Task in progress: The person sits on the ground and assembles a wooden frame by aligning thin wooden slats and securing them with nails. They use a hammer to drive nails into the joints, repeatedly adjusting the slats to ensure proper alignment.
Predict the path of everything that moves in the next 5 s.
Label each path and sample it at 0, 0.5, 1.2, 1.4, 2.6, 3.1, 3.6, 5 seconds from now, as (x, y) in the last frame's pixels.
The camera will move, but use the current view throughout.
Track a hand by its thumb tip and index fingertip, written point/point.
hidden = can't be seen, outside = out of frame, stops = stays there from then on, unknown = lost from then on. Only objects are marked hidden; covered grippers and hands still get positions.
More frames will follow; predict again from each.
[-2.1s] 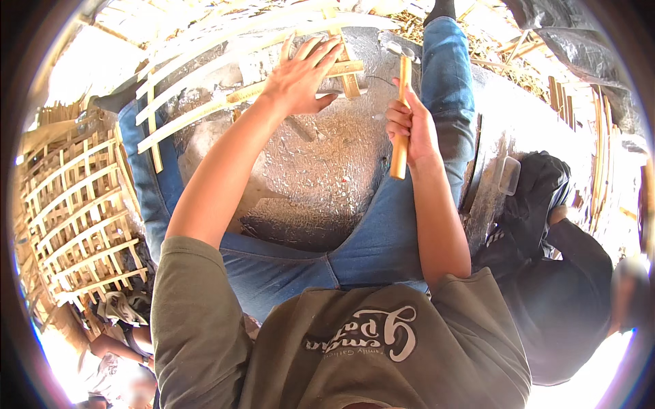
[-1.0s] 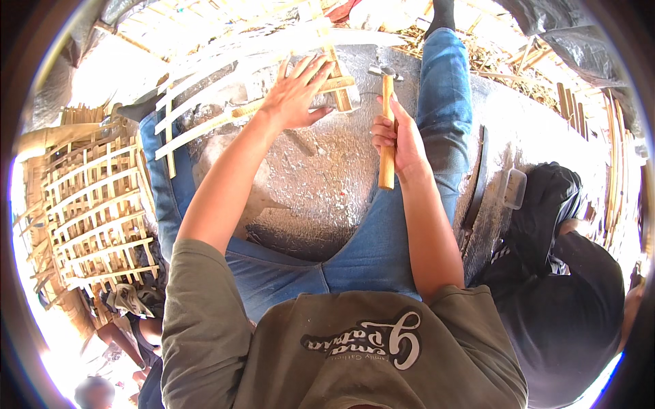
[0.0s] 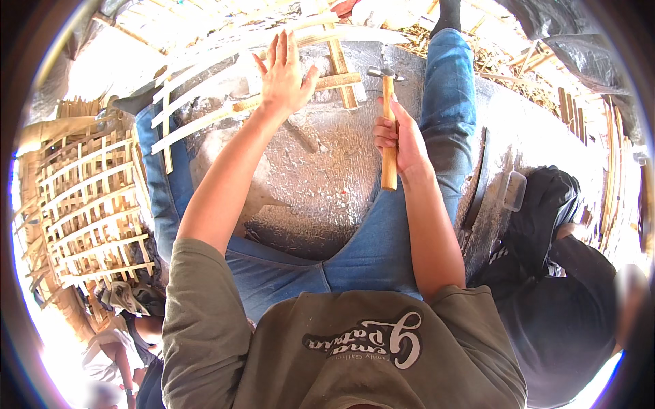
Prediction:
wooden-handled hammer: (389, 123) (389, 125) (394, 143) (392, 169) (379, 180) (380, 180) (378, 177) (385, 171)
left hand: (318, 65)/(296, 30) (315, 70)/(305, 39) stops
right hand: (392, 100)/(381, 101) (391, 100)/(381, 103) (397, 123)/(382, 118) (397, 148)/(383, 141) (383, 163)/(364, 151) (384, 163)/(366, 155) (382, 161)/(364, 151) (392, 153)/(370, 142)

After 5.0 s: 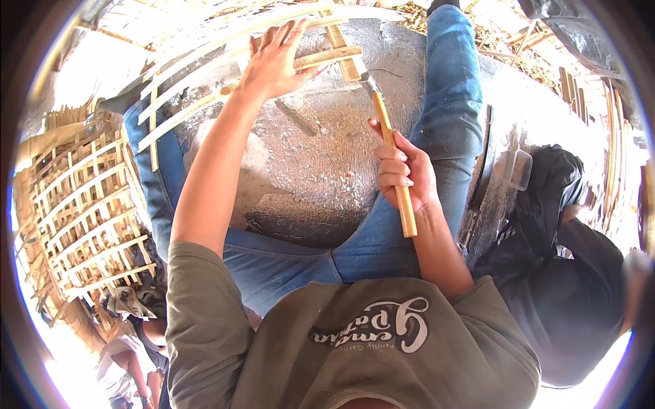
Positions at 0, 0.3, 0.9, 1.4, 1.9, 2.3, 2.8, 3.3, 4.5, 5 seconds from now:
wooden-handled hammer: (392, 151) (396, 150) (399, 101) (380, 94) (382, 87) (385, 94) (384, 118) (378, 128) (393, 73) (379, 54)
wooden slat frame: (237, 45) (238, 45) (235, 49) (235, 53) (233, 50) (234, 49) (242, 62) (243, 65) (233, 68) (238, 64)
left hand: (314, 65)/(306, 19) (305, 64)/(305, 19) (316, 69)/(306, 23) (317, 67)/(310, 23) (311, 66)/(310, 20) (307, 66)/(304, 12) (305, 95)/(308, 40) (308, 100)/(312, 49) (341, 102)/(321, 52) (344, 101)/(324, 52)
right hand: (397, 133)/(374, 121) (403, 132)/(381, 119) (378, 80)/(393, 84) (357, 76)/(375, 67) (357, 76)/(379, 65) (360, 84)/(385, 70) (357, 112)/(381, 99) (357, 119)/(377, 109) (376, 56)/(389, 58) (360, 40)/(375, 43)

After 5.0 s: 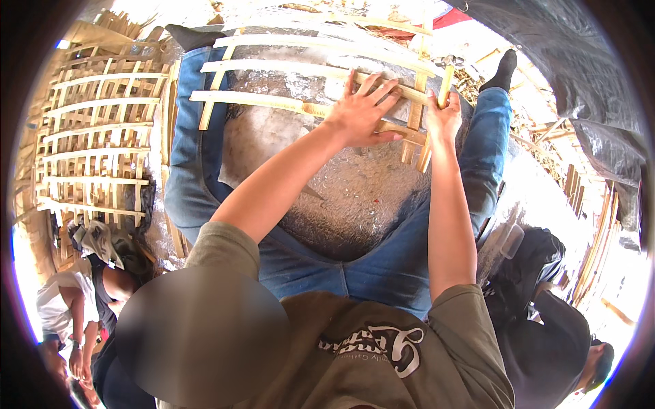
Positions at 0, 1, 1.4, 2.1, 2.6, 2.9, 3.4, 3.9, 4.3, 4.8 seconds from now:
left hand: (400, 137)/(400, 90) (273, 44)/(254, 31) (235, 58)/(207, 62) (222, 52)/(204, 59) (223, 59)/(206, 64) (238, 52)/(221, 48) (292, 73)/(290, 59) (300, 75)/(288, 59) (304, 74)/(289, 57) (303, 81)/(290, 63)

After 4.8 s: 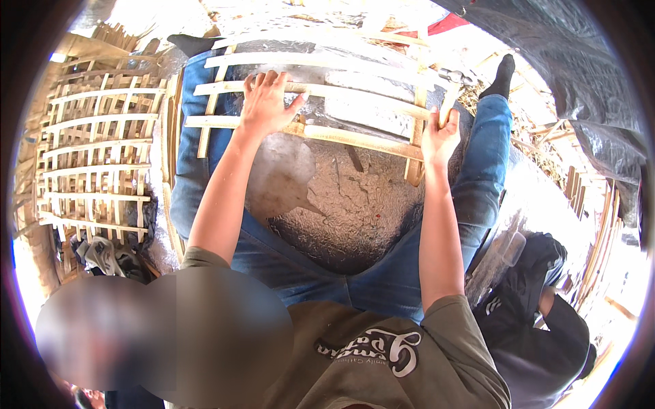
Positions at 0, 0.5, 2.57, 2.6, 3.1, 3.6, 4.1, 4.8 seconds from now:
left hand: (301, 96)/(287, 78) (300, 87)/(292, 65) (403, 126)/(399, 100) (402, 127)/(398, 101) (402, 125)/(400, 95) (404, 118)/(393, 81) (392, 104)/(388, 70) (406, 138)/(407, 100)

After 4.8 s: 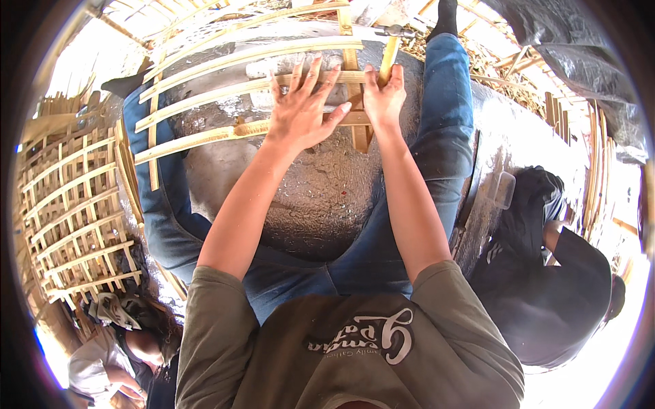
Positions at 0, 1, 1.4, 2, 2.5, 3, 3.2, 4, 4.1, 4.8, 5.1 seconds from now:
wooden-handled hammer: (385, 76) (487, 103) (472, 207) (448, 231) stops
left hand: (348, 106)/(337, 66) (338, 103)/(333, 69) (333, 101)/(333, 68) (324, 97)/(332, 65) stops
right hand: (367, 69)/(381, 75) (484, 65)/(483, 68) (466, 211)/(469, 209) (502, 199)/(507, 195) (500, 187)/(501, 178) (503, 182)/(499, 172) (504, 182)/(500, 172) (505, 178)/(501, 179) (504, 178)/(501, 179) (507, 188)/(508, 183) (517, 184)/(518, 180)

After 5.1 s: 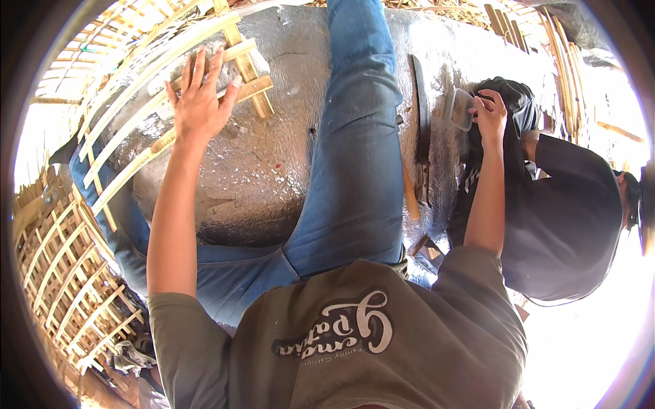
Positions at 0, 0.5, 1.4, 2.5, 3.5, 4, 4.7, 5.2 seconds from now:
small metal nail: hidden hidden (250, 26) (252, 31) (243, 45) (241, 45) (240, 45) (246, 42)
left hand: (232, 81)/(223, 50) (244, 77)/(228, 48) (245, 79)/(231, 47) (251, 76)/(234, 45) unknown
right hand: (476, 99)/(477, 94) (457, 82)/(452, 75) (254, 28)/(252, 21) (256, 33)/(254, 28) (250, 43)/(245, 37) (248, 42)/(243, 38) (247, 44)/(245, 38) (249, 44)/(250, 39)

